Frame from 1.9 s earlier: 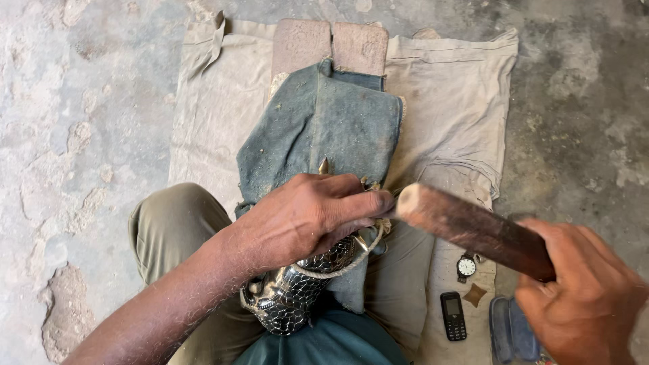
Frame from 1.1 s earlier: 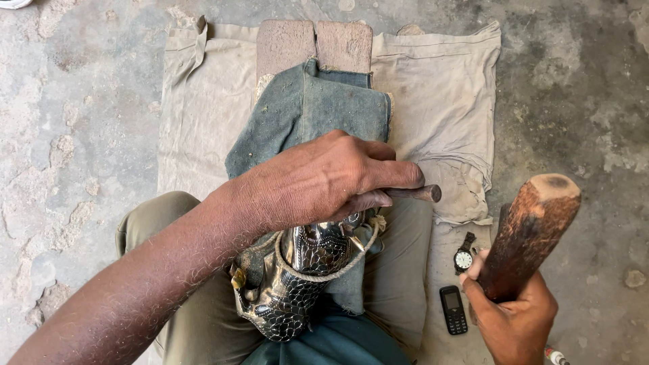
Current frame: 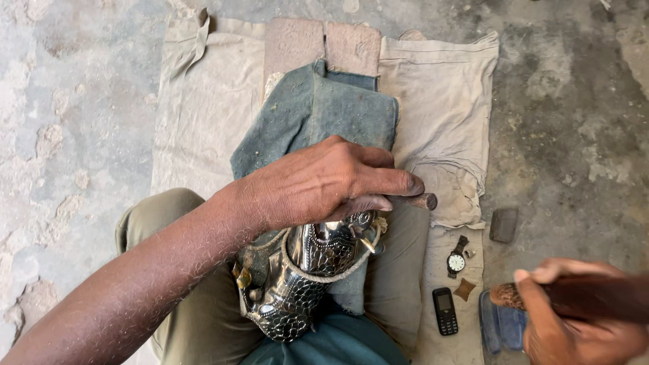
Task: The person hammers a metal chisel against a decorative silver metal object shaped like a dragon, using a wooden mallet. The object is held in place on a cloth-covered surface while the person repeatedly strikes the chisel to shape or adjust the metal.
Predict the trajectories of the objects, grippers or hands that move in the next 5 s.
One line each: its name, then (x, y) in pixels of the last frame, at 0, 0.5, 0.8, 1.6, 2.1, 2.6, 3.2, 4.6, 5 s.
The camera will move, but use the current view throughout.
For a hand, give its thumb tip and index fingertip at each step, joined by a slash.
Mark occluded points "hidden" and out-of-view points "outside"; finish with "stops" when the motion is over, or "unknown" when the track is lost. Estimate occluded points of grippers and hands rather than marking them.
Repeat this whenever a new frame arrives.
wooden mallet stick: (598, 298) (535, 258) (581, 266) (516, 238) (571, 275) (411, 266) (378, 302) stops
metal chisel: (414, 201) (420, 215) (412, 201) (412, 199) (407, 213) (276, 182) hidden hidden (264, 167)
ornate silver animal figurine: (309, 264) (309, 264) (309, 264) (309, 264) (309, 264) (309, 264) (319, 255) (318, 292) (331, 274)
thin white rope: (330, 279) (330, 279) (330, 279) (330, 279) (330, 279) (330, 279) (338, 268) (304, 173) (279, 165)
left hand: (391, 210)/(421, 185) (383, 205)/(423, 199) (400, 214)/(410, 190) (376, 210)/(408, 187) (393, 227)/(415, 201) (289, 210)/(283, 183) (293, 253)/(300, 227) (291, 153)/(282, 137) (289, 159)/(269, 163)
right hand: (527, 273)/(541, 272) (508, 276)/(525, 250) (509, 272)/(529, 257) (508, 276)/(522, 248) (504, 268)/(521, 258) (402, 296)/(416, 267) (322, 322)/(323, 289) (346, 363)/(352, 312) (373, 347)/(372, 295)

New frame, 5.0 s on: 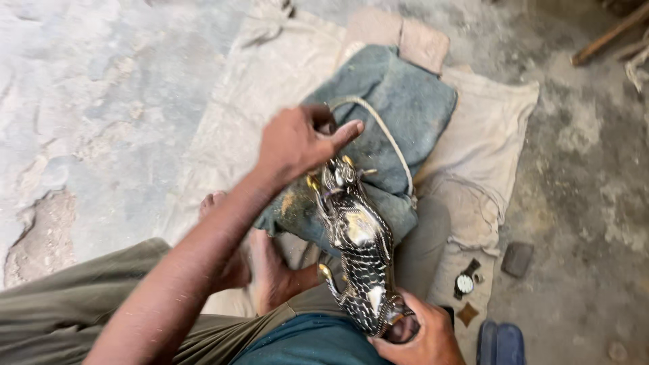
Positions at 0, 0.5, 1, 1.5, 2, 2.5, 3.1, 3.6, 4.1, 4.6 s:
wooden mallet stick: (388, 295) (388, 295) (388, 295) (388, 295) (388, 295) (388, 295) (388, 295) (388, 295) (387, 287) (385, 309)
metal chisel: (324, 130) (219, 214) (290, 274) (331, 229) (326, 302) (361, 269) (310, 197) (284, 159) (282, 102) (269, 148)
ornate silver animal figurine: (360, 243) (365, 191) (379, 213) (519, 296) (517, 156) (385, 158) (377, 189) stops
thin white rope: (365, 105) (345, 119) (345, 119) (345, 148) (347, 258) (289, 159) (331, 231) (348, 197) (334, 216) (327, 212)
left hand: (353, 124)/(326, 131) (247, 181)/(258, 215) (307, 254)/(307, 251) (335, 228)/(345, 198) (310, 297)/(337, 277) (354, 263)/(386, 235) (373, 322)/(378, 315) (280, 164)/(289, 156) (303, 105)/(298, 89) (292, 144)/(272, 144)
right hand: (374, 338)/(383, 287) (457, 187)/(441, 153) (444, 138)/(453, 121) (550, 223)/(576, 230) (647, 143)/outside (395, 70)/(416, 62) (420, 247)/(407, 233) (428, 223)/(425, 209) (364, 295)/(387, 247) (368, 294)/(381, 263)

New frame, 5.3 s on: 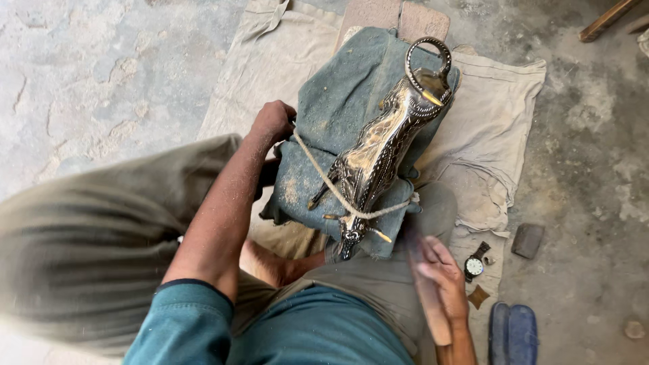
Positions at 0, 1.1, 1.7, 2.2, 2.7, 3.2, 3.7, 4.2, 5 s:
wooden mallet stick: (426, 289) (397, 258) (459, 264) (570, 224) (500, 175) (553, 148) (551, 132) (585, 102) (595, 145)
metal chisel: hidden (270, 162) (308, 147) (386, 130) (415, 117) (418, 137) (412, 132) (417, 132) (426, 129)
thin white rope: (335, 193) (340, 199) (345, 243) stops
left hand: (306, 122)/(308, 111) (293, 145)/(308, 163) (294, 168)/(303, 156) (384, 162)/(370, 152) (412, 149)/(408, 122) (408, 154)/(417, 117) (404, 155)/(414, 122) (406, 155)/(422, 121) (409, 154)/(427, 118)
right hand: (420, 267)/(422, 236) (404, 254)/(397, 243) (440, 281)/(448, 254) (504, 259)/(533, 223) (483, 247)/(500, 208) (579, 206)/(580, 167) (577, 194)/(572, 143) (561, 193)/(572, 142) (569, 210)/(592, 171)

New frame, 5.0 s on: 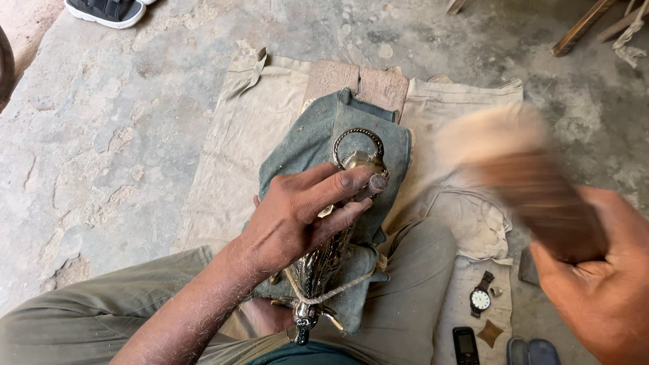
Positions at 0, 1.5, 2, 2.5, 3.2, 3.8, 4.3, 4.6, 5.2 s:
wooden mallet stick: (532, 193) (557, 205) (471, 201) (436, 216) (469, 220) (477, 220) (494, 218) (525, 217) (452, 208)
metal chisel: (373, 186) (381, 193) (353, 179) (359, 188) (368, 200) (369, 202) (376, 202) (380, 202) (365, 190)
left hand: (362, 210)/(371, 176) (370, 215)/(390, 173) (357, 209)/(353, 177) (354, 214)/(356, 186) (358, 217)/(369, 185) (360, 219)/(378, 186) (364, 221)/(384, 184) (365, 222)/(388, 185) (358, 220)/(367, 188)
right hand: (543, 245)/(558, 204) (559, 257)/(566, 210) (508, 252)/(513, 211) (515, 254)/(522, 211) (523, 259)/(536, 216) (526, 255)/(537, 223) (527, 257)/(540, 223) (526, 257)/(539, 222) (498, 256)/(503, 224)

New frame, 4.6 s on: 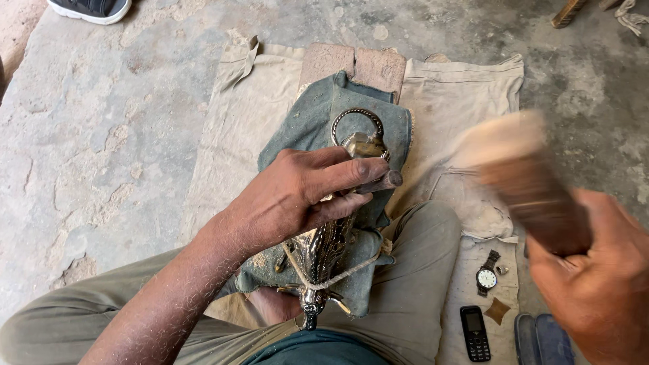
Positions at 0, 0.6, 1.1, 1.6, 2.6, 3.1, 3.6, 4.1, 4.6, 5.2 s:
wooden mallet stick: (529, 191) (454, 187) (503, 179) (572, 171) (507, 185) (587, 176) (487, 203) (527, 193) (472, 179) (538, 163)
metal chisel: (381, 182) (365, 171) (368, 180) (374, 179) (381, 182) (383, 184) (377, 189) (385, 188) (362, 174) (367, 179)
left hand: (367, 203)/(389, 164) (360, 202)/(367, 169) (355, 204)/(365, 168) (360, 203)/(373, 168) (363, 205)/(385, 166) (364, 207)/(386, 167) (365, 208)/(384, 170) (369, 211)/(393, 172) (358, 204)/(360, 181) (353, 207)/(361, 170)
right hand: (532, 231)/(544, 195) (503, 233)/(507, 200) (512, 226)/(526, 193) (525, 234)/(539, 192) (521, 224)/(530, 196) (517, 227)/(532, 202) (522, 235)/(526, 209) (521, 227)/(531, 196) (507, 237)/(510, 203) (524, 227)/(519, 190)

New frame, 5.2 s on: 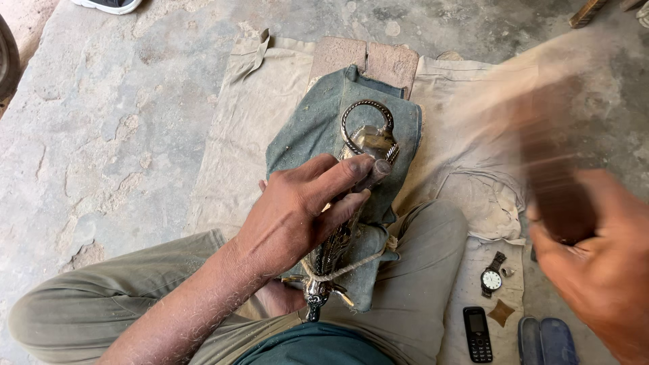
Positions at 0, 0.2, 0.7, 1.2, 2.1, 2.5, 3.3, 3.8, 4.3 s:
wooden mallet stick: (553, 162) (575, 148) (490, 195) (507, 183) (572, 165) (549, 177) (616, 91) (455, 142) (437, 138)
metal chisel: (376, 172) (377, 172) (375, 181) (383, 178) (385, 182) (386, 183) (358, 161) (359, 165) (362, 165)
left hand: (362, 200)/(371, 163) (363, 200)/(374, 162) (364, 202)/(380, 164) (368, 204)/(386, 164) (368, 205)/(391, 165) (369, 205)/(391, 167) (357, 193)/(353, 143) (360, 193)/(361, 144) (363, 193)/(366, 143)
right hand: (535, 226)/(531, 189) (530, 226)/(541, 201) (529, 227)/(530, 192) (525, 227)/(530, 201) (534, 226)/(543, 198) (530, 236)/(533, 210) (564, 196)/(579, 170) (503, 165)/(481, 129) (491, 168)/(476, 117)

